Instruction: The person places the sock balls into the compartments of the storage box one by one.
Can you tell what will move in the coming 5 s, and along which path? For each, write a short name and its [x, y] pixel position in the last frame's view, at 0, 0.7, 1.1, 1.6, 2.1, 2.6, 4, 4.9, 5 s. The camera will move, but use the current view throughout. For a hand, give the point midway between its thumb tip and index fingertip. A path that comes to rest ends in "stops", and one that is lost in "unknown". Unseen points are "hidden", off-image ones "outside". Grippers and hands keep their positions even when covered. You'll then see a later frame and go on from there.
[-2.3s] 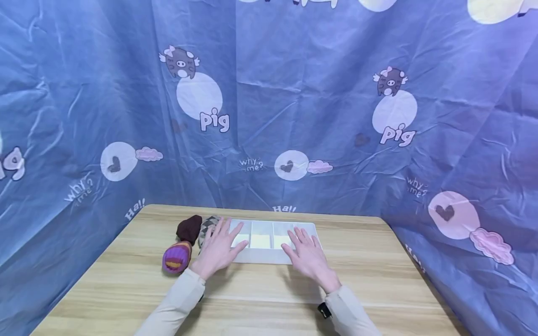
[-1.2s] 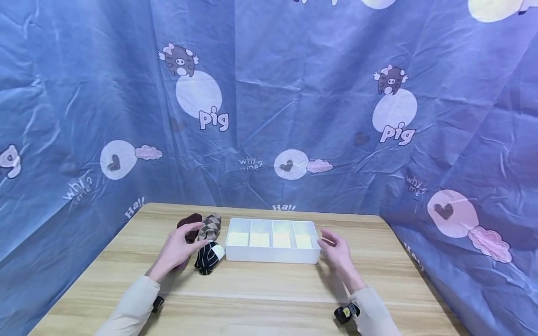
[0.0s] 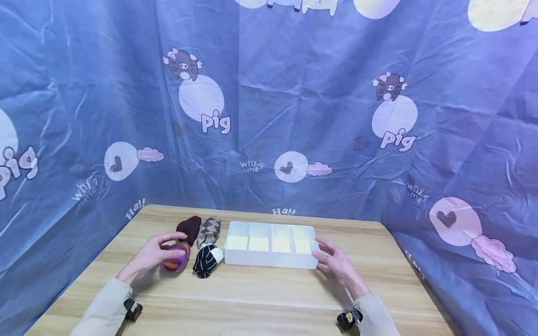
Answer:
purple sock ball with orange stripes: [175, 259] [175, 260] [175, 259] [174, 259] [172, 259] [177, 253] [207, 231] [220, 223] [222, 222]
left hand: [186, 247] [185, 251] [187, 251] [188, 253] [186, 252] [188, 245] [213, 222] [229, 217] [231, 216]

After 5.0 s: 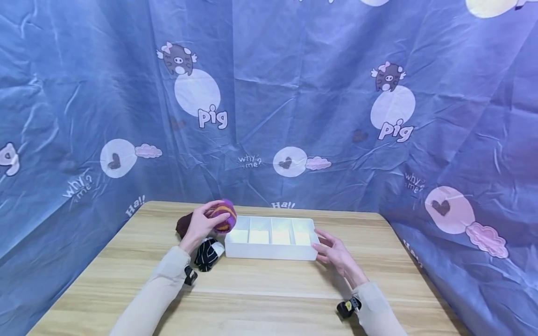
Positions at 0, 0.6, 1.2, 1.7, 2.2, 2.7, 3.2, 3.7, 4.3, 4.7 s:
purple sock ball with orange stripes: [222, 217] [236, 223] [239, 231] stops
left hand: [230, 211] [244, 216] [251, 223] [251, 225] [248, 224] [232, 225] [220, 243] [221, 252] [220, 251] [218, 249]

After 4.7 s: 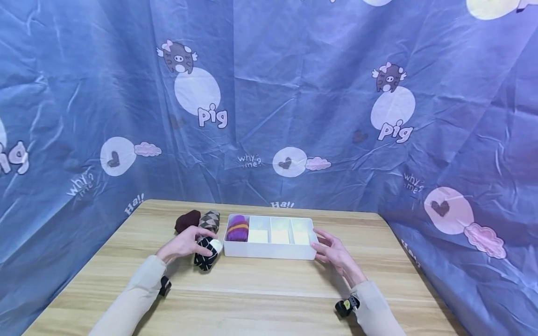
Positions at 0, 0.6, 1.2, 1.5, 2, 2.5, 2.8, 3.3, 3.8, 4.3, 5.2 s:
black and white sock ball: [208, 253] [211, 239] [227, 232] [235, 229] [246, 224] [257, 226] [258, 228] [258, 231] stops
left hand: [217, 249] [219, 234] [233, 227] [240, 223] [253, 218] [265, 220] [267, 222] [270, 226] [269, 229] [262, 226] [236, 221]

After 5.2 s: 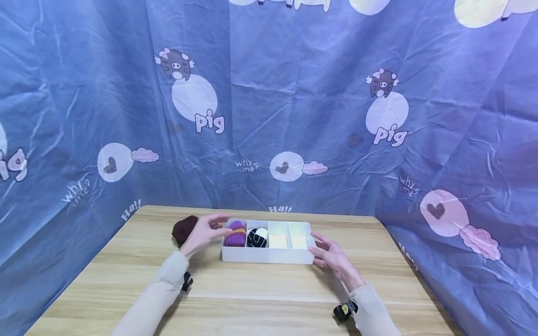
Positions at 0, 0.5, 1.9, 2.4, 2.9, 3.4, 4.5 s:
dark brown sock ball: [183, 230] [183, 230] [183, 230] [184, 234] [184, 235] [183, 236] [194, 223]
left hand: [234, 226] [214, 225] [190, 224] [191, 228] [192, 233] [191, 235] [200, 220]

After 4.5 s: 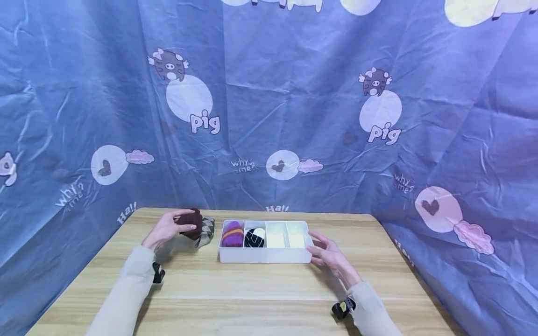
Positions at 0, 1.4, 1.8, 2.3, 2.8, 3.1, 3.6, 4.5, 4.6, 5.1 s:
dark brown sock ball: [190, 224] [228, 219] [236, 221] [246, 221] [257, 224] [264, 226] [272, 227] [275, 237] stops
left hand: [197, 221] [234, 216] [243, 219] [254, 219] [266, 221] [273, 223] [281, 224] [284, 229] [283, 228] [269, 224]

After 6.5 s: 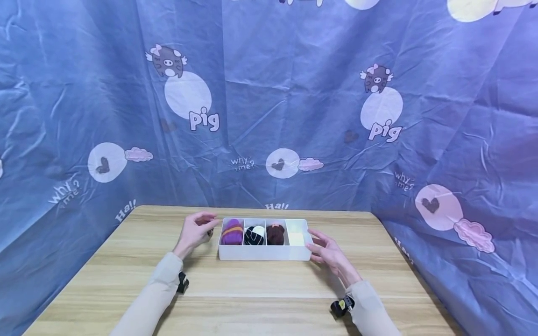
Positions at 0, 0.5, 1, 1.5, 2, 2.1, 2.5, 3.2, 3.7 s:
grey argyle sock ball: [205, 230] [205, 230] [205, 230] [201, 231] [201, 232] [201, 232] [201, 234] [203, 221] [211, 215]
left hand: [220, 221] [210, 219] [209, 222] [209, 221] [212, 226] [212, 226] [212, 228] [212, 214] [220, 209]

